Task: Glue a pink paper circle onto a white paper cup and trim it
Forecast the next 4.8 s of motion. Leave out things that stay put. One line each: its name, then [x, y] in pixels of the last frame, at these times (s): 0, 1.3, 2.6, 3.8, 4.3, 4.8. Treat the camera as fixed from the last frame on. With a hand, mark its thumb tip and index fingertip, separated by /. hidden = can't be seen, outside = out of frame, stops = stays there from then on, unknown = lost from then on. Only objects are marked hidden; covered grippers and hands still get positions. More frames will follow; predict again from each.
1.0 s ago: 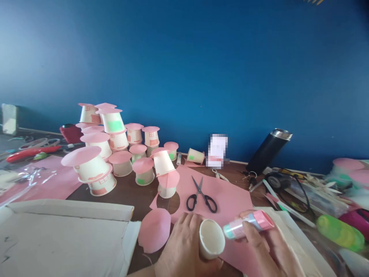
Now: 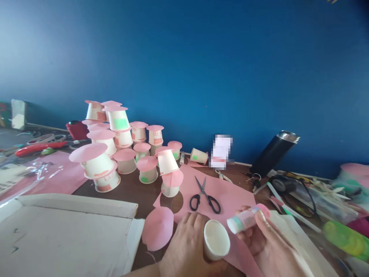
pink and teal glue stick: [248, 219] [253, 228] hidden [253, 227] stops
left hand: [217, 260]/[213, 233] [219, 260]/[212, 231] [222, 264]/[214, 231] stops

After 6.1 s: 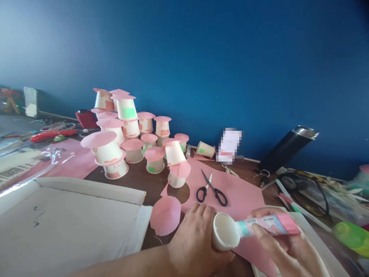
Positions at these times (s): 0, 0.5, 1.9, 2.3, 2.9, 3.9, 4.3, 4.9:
white paper cup: [225, 232] [226, 233] [223, 227] [221, 225] [219, 219] [218, 226] stops
pink and teal glue stick: [268, 225] [270, 224] hidden hidden [281, 223] [286, 200] [284, 198] [278, 198]
left hand: [230, 257]/[220, 226] [230, 255]/[219, 223] [231, 253]/[220, 220] [228, 245]/[216, 217] [223, 238]/[214, 214] [222, 239]/[217, 213] [217, 236]/[218, 212] [217, 238]/[219, 215]
right hand: [250, 221]/[251, 218] [262, 217]/[260, 218] unknown

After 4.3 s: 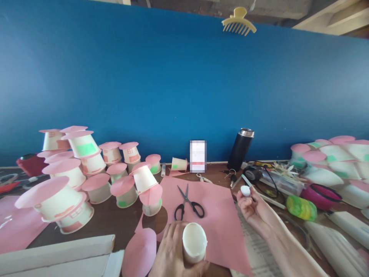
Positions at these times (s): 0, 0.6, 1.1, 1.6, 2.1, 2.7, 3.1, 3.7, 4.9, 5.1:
pink paper circle: [140, 253] [140, 253] [140, 253] [140, 253] [140, 253] [140, 255] [142, 256] [184, 189] [186, 193] [185, 198]
left hand: [196, 255]/[192, 228] [196, 257]/[194, 231] [195, 258]/[194, 232] [201, 264]/[193, 228] [202, 259]/[174, 202] [128, 238]/[129, 243] [130, 240]/[128, 247] [178, 197]/[172, 208] [181, 204]/[179, 211] [180, 208]/[180, 213]
right hand: [246, 186]/[244, 188] [248, 188]/[245, 188] [251, 189]/[248, 186] [252, 185]/[248, 185] [240, 192]/[240, 190] [235, 196]/[236, 200] [233, 198]/[233, 203] [233, 196]/[231, 204] [217, 209]/[213, 213] [217, 204]/[212, 209]

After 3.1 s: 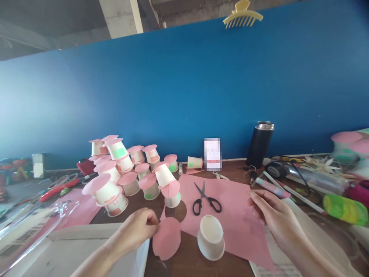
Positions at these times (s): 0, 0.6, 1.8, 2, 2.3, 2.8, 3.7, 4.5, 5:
pink paper circle: [167, 238] [197, 183] [201, 188] [201, 193] [201, 193] [199, 193] [195, 184] [200, 195] [202, 195]
black-handled scissors: [204, 197] [204, 197] [204, 197] [204, 197] [204, 197] [204, 197] [221, 182] [237, 175] [233, 186]
left hand: [156, 224]/[155, 230] [192, 190]/[188, 199] [197, 197]/[196, 204] [197, 201]/[197, 206] [196, 203]/[196, 209] [196, 201]/[195, 206] [192, 192]/[194, 198] [188, 200]/[189, 194] [191, 202]/[193, 197]
right hand: [248, 192]/[249, 198] [249, 191]/[248, 199] [232, 203]/[229, 207] [230, 198]/[227, 203] [228, 204]/[228, 212] [209, 204]/[214, 204] [224, 191]/[222, 183] [241, 175]/[229, 184] [234, 185]/[233, 187]

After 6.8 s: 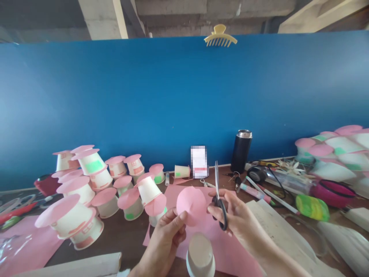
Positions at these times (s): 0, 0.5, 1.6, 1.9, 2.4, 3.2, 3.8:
pink paper circle: [191, 205] [178, 198] [186, 202] stops
black-handled scissors: [219, 199] [220, 196] [211, 167] [219, 195] [216, 214] [213, 217] [214, 217]
left hand: [185, 212]/[183, 221] [181, 208]/[181, 209] [189, 212]/[188, 216] [186, 211]/[187, 210] [177, 207]/[178, 210] [178, 209]/[178, 214] [179, 209]/[180, 212]
right hand: [206, 206]/[211, 196] [209, 198]/[213, 194] [204, 175]/[204, 164] [212, 205]/[210, 192] [215, 218]/[206, 211] [209, 224]/[203, 213] [210, 224]/[202, 214]

